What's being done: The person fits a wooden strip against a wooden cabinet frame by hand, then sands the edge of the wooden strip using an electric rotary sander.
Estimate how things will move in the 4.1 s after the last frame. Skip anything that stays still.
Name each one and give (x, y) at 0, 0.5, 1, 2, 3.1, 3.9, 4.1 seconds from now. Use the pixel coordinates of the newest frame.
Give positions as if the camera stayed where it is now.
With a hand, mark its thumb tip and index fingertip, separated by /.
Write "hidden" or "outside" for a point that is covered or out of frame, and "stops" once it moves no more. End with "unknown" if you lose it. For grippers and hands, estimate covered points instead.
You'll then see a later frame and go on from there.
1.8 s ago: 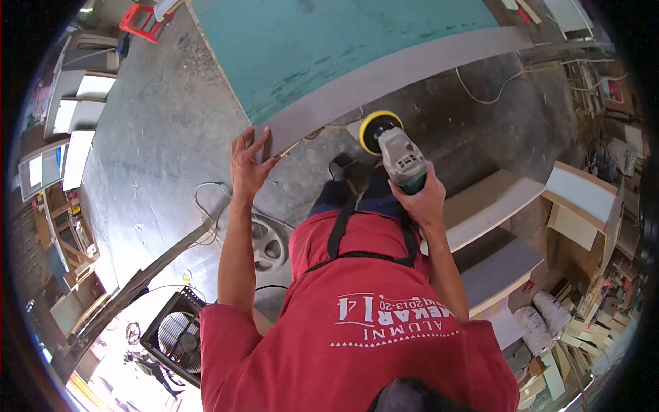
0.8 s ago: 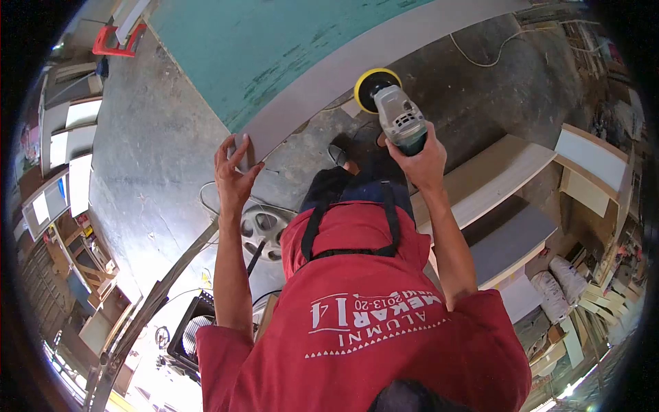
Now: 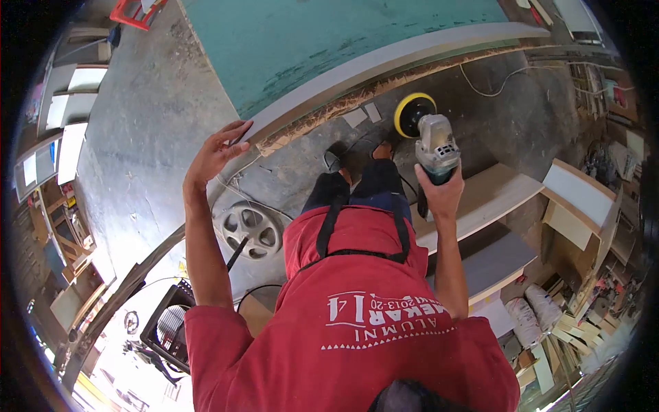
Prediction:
electric rotary sander with yellow pad: (433, 140) (381, 157) (347, 154) (475, 97) (443, 106) (502, 87) (518, 82)
long grey laminated wooden strip: (373, 64) (372, 78) (361, 79) (388, 67) (414, 55) (430, 51) (431, 49)
left hand: (248, 145)/(250, 122) (269, 160)/(263, 130) (267, 160)/(264, 130) (260, 164)/(264, 131) (367, 100)/(370, 61) (364, 104)/(369, 61) (364, 106)/(370, 62)
right hand: (417, 165)/(442, 154) (376, 184)/(400, 166) (351, 185)/(370, 158) (467, 119)/(484, 111) (444, 137)/(463, 117) (499, 109)/(513, 101) (514, 100)/(526, 97)

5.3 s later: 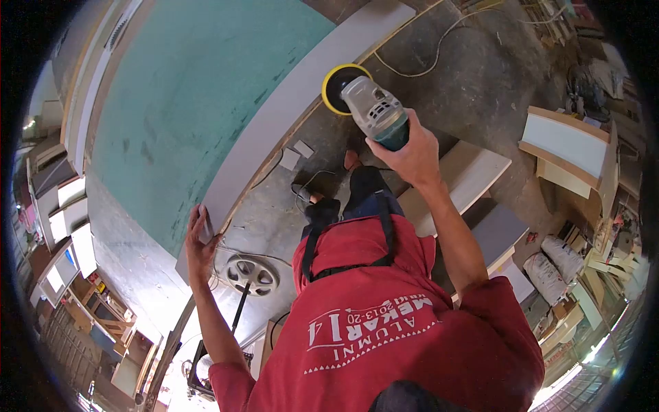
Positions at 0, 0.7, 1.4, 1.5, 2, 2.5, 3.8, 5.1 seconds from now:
electric rotary sander with yellow pad: (369, 105) (437, 46) (405, 68) (387, 82) (353, 178) (458, 180) (417, 138) (285, 201)
long grey laminated wooden strip: (276, 116) (289, 107) (283, 106) (280, 108) (241, 140) (220, 178) (242, 157) (231, 177)
left hand: (222, 238)/(205, 208) (221, 236)/(204, 209) (220, 238)/(203, 208) (219, 240)/(202, 208) (198, 254)/(178, 228) (284, 139)/(279, 108) (243, 190)/(225, 170) (222, 225)/(203, 199)
right hand: (370, 141)/(394, 116) (434, 73)/(453, 62) (407, 99)/(428, 78) (393, 116)/(414, 91) (355, 215)/(377, 181) (438, 200)/(452, 189) (405, 166)/(423, 147) (298, 228)/(307, 201)

